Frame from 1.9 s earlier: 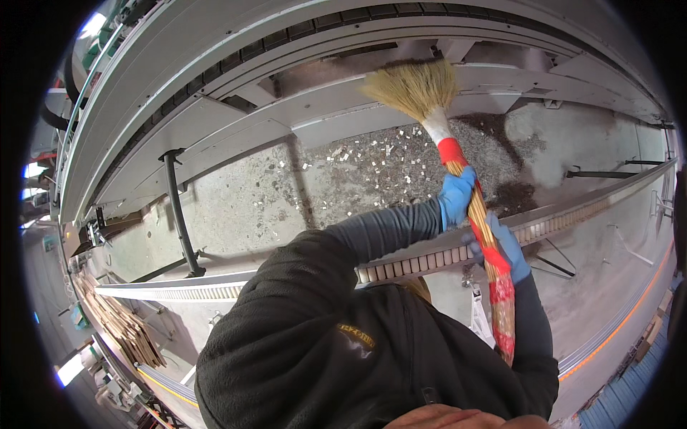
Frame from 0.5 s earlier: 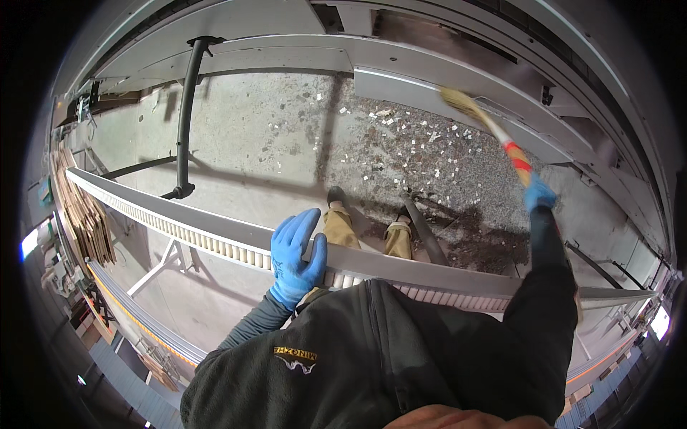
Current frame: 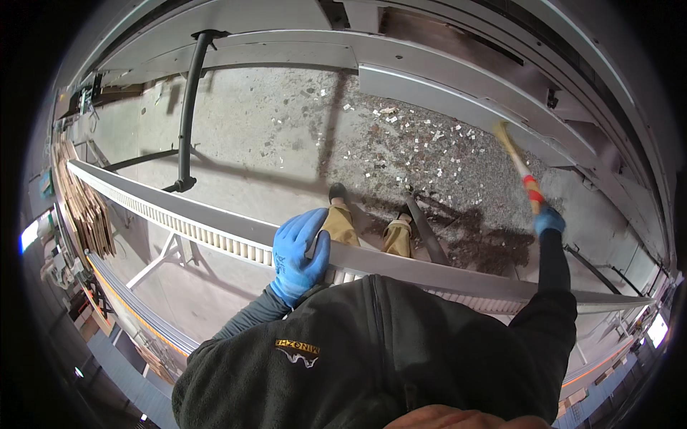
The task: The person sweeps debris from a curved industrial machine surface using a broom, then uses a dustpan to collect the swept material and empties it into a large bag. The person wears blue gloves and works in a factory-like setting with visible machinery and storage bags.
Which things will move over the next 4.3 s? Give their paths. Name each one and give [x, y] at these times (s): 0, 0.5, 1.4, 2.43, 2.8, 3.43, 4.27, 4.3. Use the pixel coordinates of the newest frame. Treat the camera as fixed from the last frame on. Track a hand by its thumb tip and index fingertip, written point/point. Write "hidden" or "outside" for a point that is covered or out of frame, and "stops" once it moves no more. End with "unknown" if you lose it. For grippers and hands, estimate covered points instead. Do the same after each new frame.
straw broom with red-wrapped handle: [532, 189] [403, 129] [440, 126] [468, 137] [487, 127] [574, 226] [525, 208] [527, 211]
left hand: [324, 235]/[323, 210] [323, 242]/[320, 214] [292, 260]/[292, 237] [305, 250]/[305, 226] [308, 230]/[312, 212] [288, 218]/[287, 207] [289, 212]/[289, 199] [290, 212]/[290, 199]
right hand: [539, 211]/[543, 206] [428, 143]/[428, 135] [465, 146]/[464, 126] [498, 153]/[496, 142] [511, 145]/[509, 139] [577, 239]/[580, 242] [540, 237]/[543, 222] [542, 243]/[546, 228]

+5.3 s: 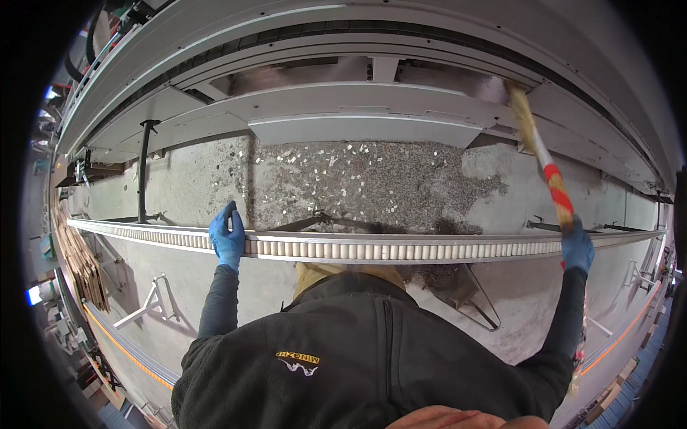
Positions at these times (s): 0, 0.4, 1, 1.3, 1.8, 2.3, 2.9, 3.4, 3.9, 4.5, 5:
straw broom with red-wrapped handle: [557, 189] [526, 172] [491, 166] [470, 161] [567, 163] [500, 153] [442, 140] [480, 175] [221, 167] [188, 100] [542, 211]
left hand: [233, 213]/[232, 203] [230, 213]/[228, 206] [229, 215]/[227, 208] [226, 216]/[225, 210] [227, 219]/[227, 212] [227, 221]/[227, 215] [232, 220]/[230, 213] [237, 211]/[234, 204] [200, 178]/[220, 168] [174, 77]/[199, 63] [562, 186]/[558, 190]
right hand: [569, 230]/[576, 217] [542, 191]/[545, 182] [519, 195]/[518, 179] [500, 176]/[495, 165] [581, 180]/[581, 178] [505, 161]/[506, 163] [461, 150]/[461, 143] [501, 187]/[503, 176] [295, 218]/[269, 191] [226, 130]/[204, 104] [530, 294]/[555, 278]

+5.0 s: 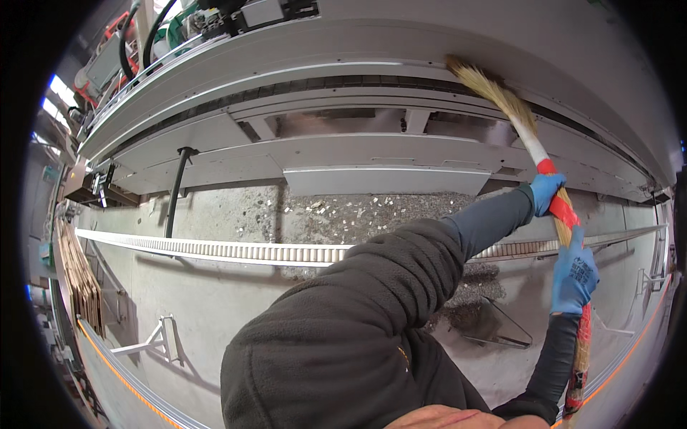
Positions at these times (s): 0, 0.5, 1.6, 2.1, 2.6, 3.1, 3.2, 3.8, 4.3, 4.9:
straw broom with red-wrapped handle: [556, 195] [544, 223] [505, 177] [527, 193] [500, 201] [347, 168] [331, 160] [456, 196] [356, 187] [180, 338]
left hand: [565, 179]/[563, 184] [553, 208]/[549, 213] [516, 169]/[505, 165] [534, 184]/[525, 183] [504, 192]/[500, 194] [327, 155]/[340, 158] [309, 148]/[323, 148] [465, 186]/[468, 193] [364, 177]/[358, 177] [178, 332]/[183, 329]
right hand: [566, 250]/[579, 229] [559, 290]/[575, 267] [514, 233]/[525, 219] [542, 242]/[552, 225] [522, 246]/[529, 227] [377, 169]/[371, 157] [355, 159]/[351, 149] [493, 230]/[493, 203] [450, 221]/[432, 179] [224, 336]/[196, 316]

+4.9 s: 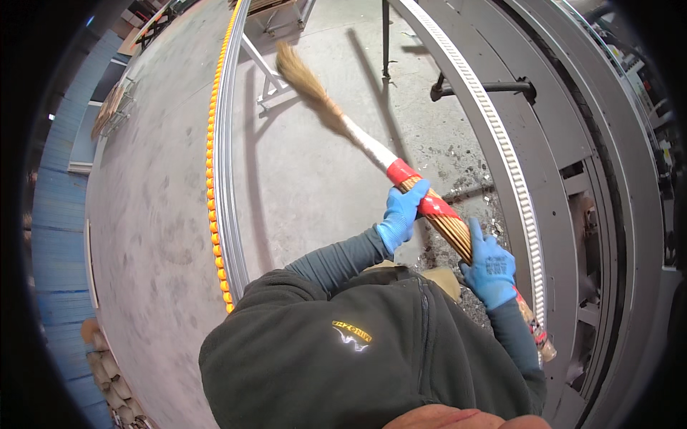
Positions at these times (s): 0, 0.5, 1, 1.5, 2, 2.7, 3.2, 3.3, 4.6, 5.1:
straw broom with red-wrapped handle: [413, 184] [374, 127] [360, 66] [329, 38] [317, 28] [385, 34] [361, 48] [363, 52] [408, 52] [410, 126]
left hand: [424, 181]/[420, 181] [367, 122]/[366, 133] [272, 71]/[264, 76] [235, 32]/[223, 30] [233, 30]/[221, 31] [233, 30]/[220, 32] [228, 35]/[217, 36] [228, 35]/[218, 36] [288, 44]/[285, 37] [369, 7]/outside
right hand: [465, 266]/[475, 223] [407, 163]/[413, 147] [377, 79]/[382, 78] [339, 42]/[343, 44] [323, 30]/[325, 34] [379, 35]/[387, 38] [359, 49]/[362, 54] [361, 55]/[364, 60] [387, 56]/[388, 60] [385, 126]/[387, 132]

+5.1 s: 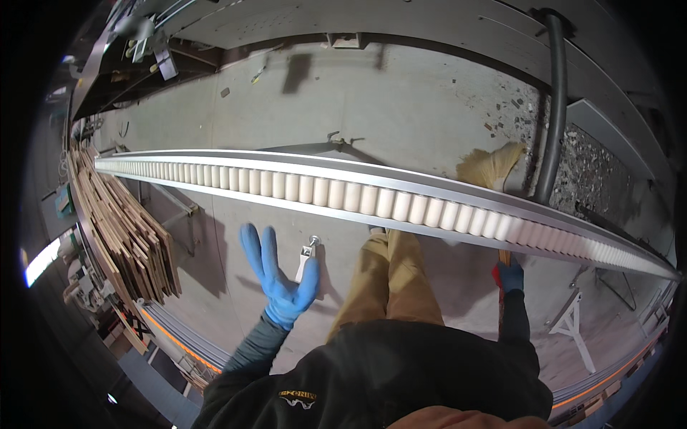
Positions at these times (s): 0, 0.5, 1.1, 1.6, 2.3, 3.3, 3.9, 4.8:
straw broom with red-wrapped handle: [502, 220] [437, 120] [525, 194] [536, 132] [558, 161] [530, 200] [532, 205] [441, 235]
left hand: [309, 260]/[272, 232] [352, 187]/[331, 142] [315, 172]/[302, 138] [565, 180]/[559, 136] [550, 181]/[538, 147] [542, 181]/[536, 153] [538, 175]/[534, 154] [570, 181]/[558, 160]
right hand: [500, 262]/[500, 256] [449, 159]/[447, 148] [524, 232]/[523, 226] [534, 164]/[531, 159] [554, 198]/[550, 194] [547, 250]/[546, 246] [557, 243]/[558, 242] [453, 264]/[453, 258]

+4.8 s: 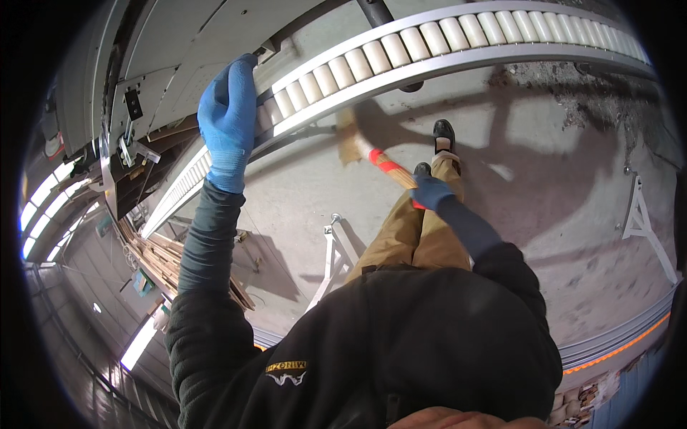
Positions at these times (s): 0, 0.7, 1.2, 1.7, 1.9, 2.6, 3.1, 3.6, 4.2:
straw broom with red-wrapped handle: [386, 165] [526, 127] [607, 92] [571, 65] [595, 110] [596, 105] [525, 19] [589, 41] [569, 35]
right hand: [413, 189]/[416, 182] [540, 154]/[541, 150] [619, 129]/[617, 125] [574, 79]/[572, 84] [602, 139]/[599, 141] [610, 154]/[605, 150] [544, 44]/[542, 48] [600, 64]/[598, 70] [587, 68]/[584, 73]

